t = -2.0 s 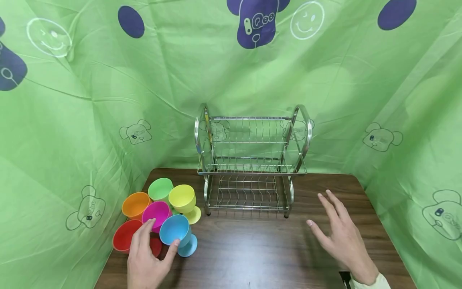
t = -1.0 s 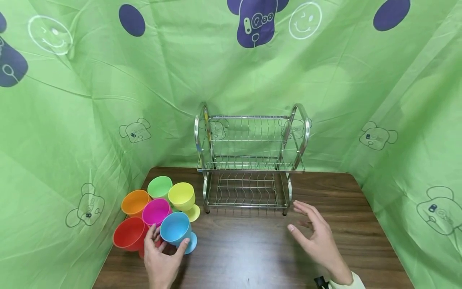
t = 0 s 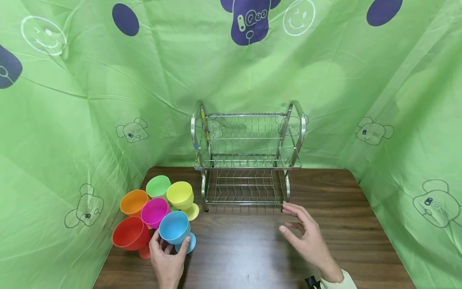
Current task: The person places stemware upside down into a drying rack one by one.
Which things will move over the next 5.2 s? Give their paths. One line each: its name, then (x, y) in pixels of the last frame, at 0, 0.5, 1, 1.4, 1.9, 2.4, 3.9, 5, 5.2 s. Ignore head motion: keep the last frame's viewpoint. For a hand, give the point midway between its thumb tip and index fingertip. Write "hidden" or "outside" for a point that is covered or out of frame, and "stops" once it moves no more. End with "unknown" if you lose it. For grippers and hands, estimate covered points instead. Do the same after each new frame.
blue plastic goblet: (176, 230) (196, 230) (217, 235) (230, 235) (240, 232) (243, 233) (235, 217) (236, 213) (235, 205)
left hand: (172, 233) (191, 235) (213, 240) (228, 240) (239, 237) (241, 237) (222, 217) (223, 212) (222, 203)
right hand: (282, 218) (279, 219) (267, 225) (257, 230) (250, 233) (252, 233) (255, 220) (261, 218) (267, 213)

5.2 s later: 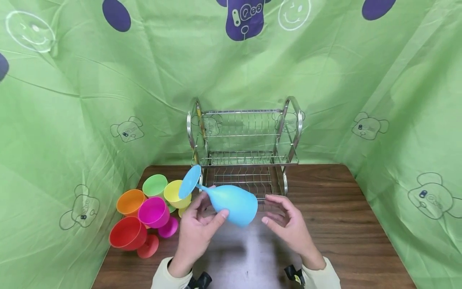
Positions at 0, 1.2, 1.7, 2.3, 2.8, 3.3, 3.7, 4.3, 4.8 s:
blue plastic goblet: (232, 203) (262, 130) (270, 128) (273, 132) stops
left hand: (219, 201) (260, 119) (270, 119) (272, 124) (271, 123) (262, 124) (218, 155) (129, 220) (111, 236)
right hand: (265, 210) (285, 186) stops

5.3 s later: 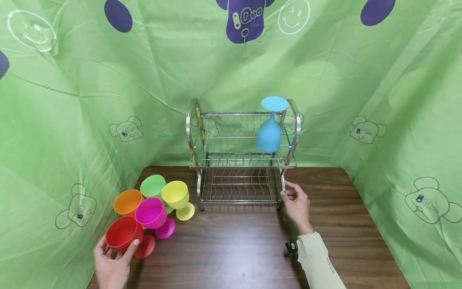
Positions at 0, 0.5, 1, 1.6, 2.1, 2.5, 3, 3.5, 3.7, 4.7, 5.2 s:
red plastic goblet: (124, 235) (125, 235) (114, 235) (163, 226) (207, 218) (224, 222) (234, 228) (235, 229) (236, 228) (230, 217) (228, 218)
left hand: (116, 238) (118, 240) (109, 240) (156, 229) (201, 218) (223, 222) (237, 228) (238, 229) (238, 226) (214, 222) (214, 218)
right hand: (283, 188) (283, 188) (283, 189) (279, 197) (265, 204) (247, 215) (240, 225) (241, 227) (244, 225) (249, 214) (247, 217)

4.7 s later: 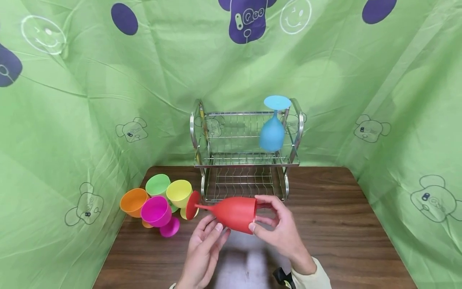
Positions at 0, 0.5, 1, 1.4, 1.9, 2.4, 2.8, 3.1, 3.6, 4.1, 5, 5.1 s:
red plastic goblet: (233, 214) (231, 214) (231, 212) (231, 208) (225, 193) (226, 160) (234, 136) (240, 131) (246, 130) stops
left hand: (218, 220) (218, 216) (218, 214) (218, 208) (213, 189) (218, 153) (228, 127) (237, 122) (243, 123) (244, 124) (230, 118) (221, 123)
right hand: (252, 212) (250, 214) (250, 212) (256, 208) (275, 194) (284, 188) stops

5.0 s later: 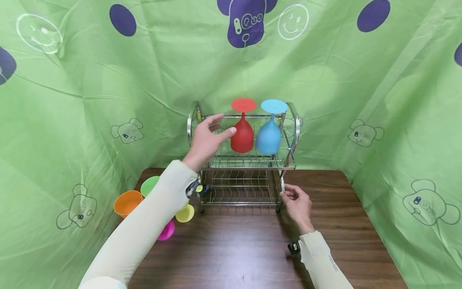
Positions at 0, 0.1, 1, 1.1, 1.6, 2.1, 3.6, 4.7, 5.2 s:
magenta plastic goblet: (167, 232) (167, 232) (167, 232) (167, 232) (167, 232) (167, 232) (150, 219) (197, 217) (225, 226)
left hand: (228, 121) (219, 125) (162, 208) (163, 212) (146, 226) (145, 227) (146, 226) (191, 223) (221, 229)
right hand: (282, 191) (283, 191) (282, 191) (282, 191) (282, 191) (282, 191) (283, 191) (266, 201) (244, 223)

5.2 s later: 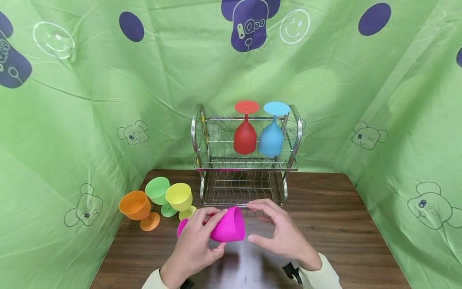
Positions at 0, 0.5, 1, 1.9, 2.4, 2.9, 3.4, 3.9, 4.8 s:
magenta plastic goblet: (227, 226) (235, 229) (235, 227) (230, 215) (226, 219) (227, 221) (229, 218) (218, 198) (216, 135)
left hand: (223, 230) (232, 232) (232, 230) (210, 226) (207, 220) (212, 220) (214, 217) (203, 195) (212, 126)
right hand: (247, 224) (241, 229) (242, 227) (247, 217) (242, 219) (243, 220) (245, 219) (257, 211) (289, 194)

